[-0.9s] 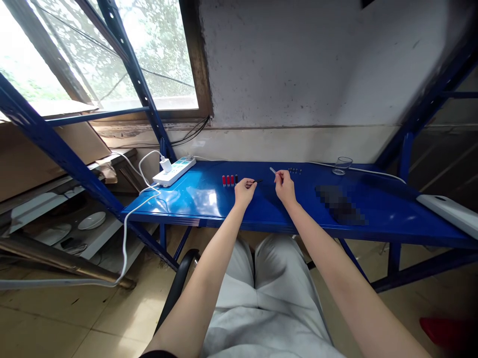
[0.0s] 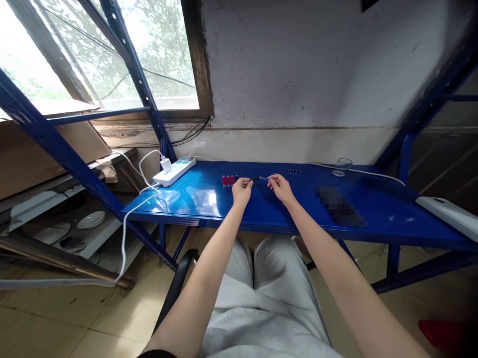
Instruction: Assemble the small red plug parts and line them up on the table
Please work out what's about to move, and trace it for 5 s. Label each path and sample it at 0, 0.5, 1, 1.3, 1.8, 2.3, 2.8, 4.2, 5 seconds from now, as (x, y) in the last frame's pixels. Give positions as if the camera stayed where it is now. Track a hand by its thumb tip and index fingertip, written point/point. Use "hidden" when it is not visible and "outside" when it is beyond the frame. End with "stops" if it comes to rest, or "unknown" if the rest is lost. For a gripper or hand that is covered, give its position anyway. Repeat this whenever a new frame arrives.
black plug sleeve: (253, 180) (256, 180) (261, 186) (265, 186) (251, 170) hidden hidden hidden (246, 187)
metal plug core: (264, 178) (265, 180) (265, 184) (266, 184) (251, 176) hidden hidden hidden (243, 183)
left hand: (252, 181)/(251, 181) (255, 182)/(254, 181) (262, 187)/(260, 187) (264, 184)/(264, 184) (250, 172)/(254, 172) (239, 177)/(242, 178) (237, 177)/(242, 177) (247, 188)/(256, 186) (231, 179)/(235, 184)
right hand: (270, 179)/(268, 179) (271, 178)/(269, 180) (270, 185)/(265, 181) stops

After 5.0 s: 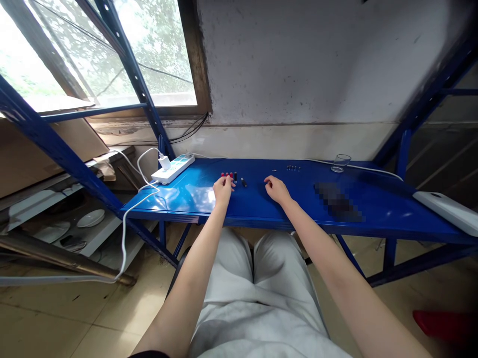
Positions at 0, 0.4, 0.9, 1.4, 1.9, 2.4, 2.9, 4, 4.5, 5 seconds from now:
black plug sleeve: (245, 184) (245, 184) (245, 184) (245, 184) (251, 183) (258, 181) (256, 180) (256, 178) (252, 179) (247, 179)
metal plug core: (243, 179) (243, 179) (243, 179) (250, 179) (257, 179) (264, 179) (261, 179) stops
left hand: (229, 176)/(234, 181) (230, 177)/(235, 182) (231, 177)/(235, 183) (251, 184)/(243, 185) (247, 185)/(245, 184) (256, 182)/(256, 183) (253, 179)/(253, 182) (253, 177)/(254, 178) (249, 175)/(251, 182) (246, 174)/(247, 178)

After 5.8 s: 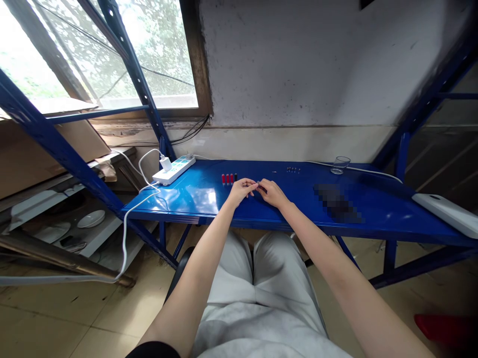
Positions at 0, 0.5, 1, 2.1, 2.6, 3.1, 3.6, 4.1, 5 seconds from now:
black plug sleeve: (258, 185) (263, 183) (271, 175) stops
left hand: (258, 184)/(255, 184) (253, 182)/(252, 182) (251, 182)/(252, 184) (252, 182)/(252, 185) (238, 176)/(241, 181) (233, 177)/(236, 182) (236, 176)/(238, 182) (243, 164)/(241, 164) (236, 176)/(238, 177)
right hand: (257, 188)/(257, 191) (261, 184)/(262, 186) (268, 178)/(270, 180) (271, 180)/(271, 179) (272, 180)/(271, 179) (271, 181)/(274, 177) (277, 183)/(276, 181) (273, 182)/(271, 182) (273, 182)/(271, 182)

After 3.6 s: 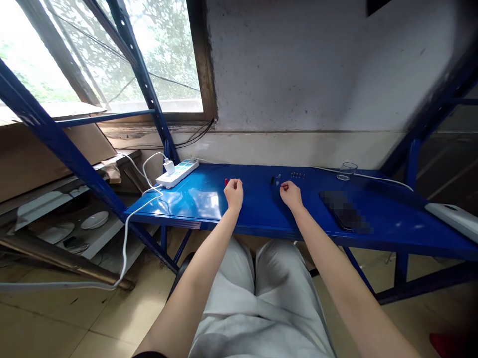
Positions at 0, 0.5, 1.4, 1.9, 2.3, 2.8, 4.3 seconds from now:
black plug sleeve: hidden hidden (241, 180) (263, 184) (260, 187) (260, 187) (256, 187)
left hand: (239, 180)/(242, 187) (247, 169)/(245, 168) (240, 181)/(242, 181) (263, 184)/(264, 183) (258, 186)/(259, 185) (258, 185)/(259, 185) (252, 181)/(254, 188)
right hand: (282, 188)/(281, 187) (277, 187)/(276, 188) (277, 188)/(275, 188) (273, 187)/(272, 188) (267, 189)/(267, 191) (267, 188)/(266, 192) (264, 188)/(263, 190)

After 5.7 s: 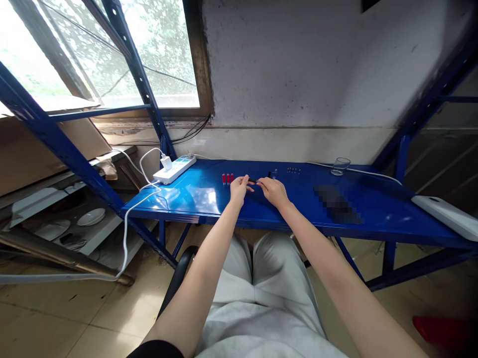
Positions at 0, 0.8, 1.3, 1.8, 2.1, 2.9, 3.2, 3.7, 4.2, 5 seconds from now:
black plug sleeve: (251, 181) (248, 180) (251, 181) (253, 181) (255, 181) (259, 186) (272, 181) (270, 176) stops
metal plug core: (257, 182) (257, 180) (259, 183) (259, 184) (259, 184) hidden hidden hidden hidden (274, 178)
left hand: (248, 174)/(250, 179) (245, 174)/(247, 179) (249, 175)/(249, 179) (253, 177)/(253, 181) (253, 177)/(252, 181) (257, 181)/(256, 184) (250, 179)/(250, 181) stops
right hand: (259, 184)/(257, 183) (261, 184)/(259, 182) (261, 185)/(259, 183) (260, 186)/(259, 186) (259, 187)/(259, 187) (257, 189)/(257, 190) (269, 184)/(271, 185) (269, 180)/(272, 182) (269, 181)/(271, 182) (272, 181)/(274, 184)

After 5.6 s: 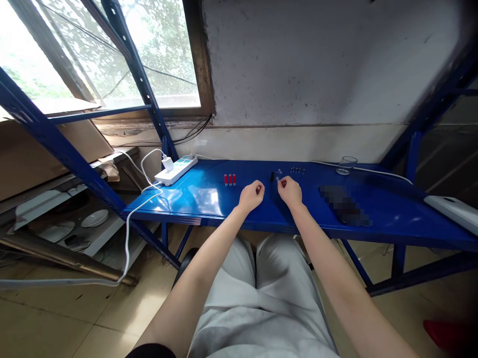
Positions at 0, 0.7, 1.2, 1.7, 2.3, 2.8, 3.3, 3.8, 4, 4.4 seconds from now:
red plug: (235, 179) (235, 179) (235, 179) (235, 180) (238, 178) (256, 178) (259, 181) (260, 181) (259, 181) (255, 181)
left hand: (263, 189)/(265, 191) (235, 173)/(234, 172) (234, 173)/(235, 176) (235, 175)/(239, 177) (240, 174)/(240, 177) (253, 176)/(255, 174) (257, 181)/(259, 180) (257, 181)/(260, 180) (255, 180)/(257, 179) (250, 178)/(253, 178)
right hand: (279, 183)/(279, 184) (270, 186)/(269, 189) (269, 187)/(268, 189) (269, 187)/(268, 190) (269, 187)/(268, 190) (269, 185)/(266, 184) stops

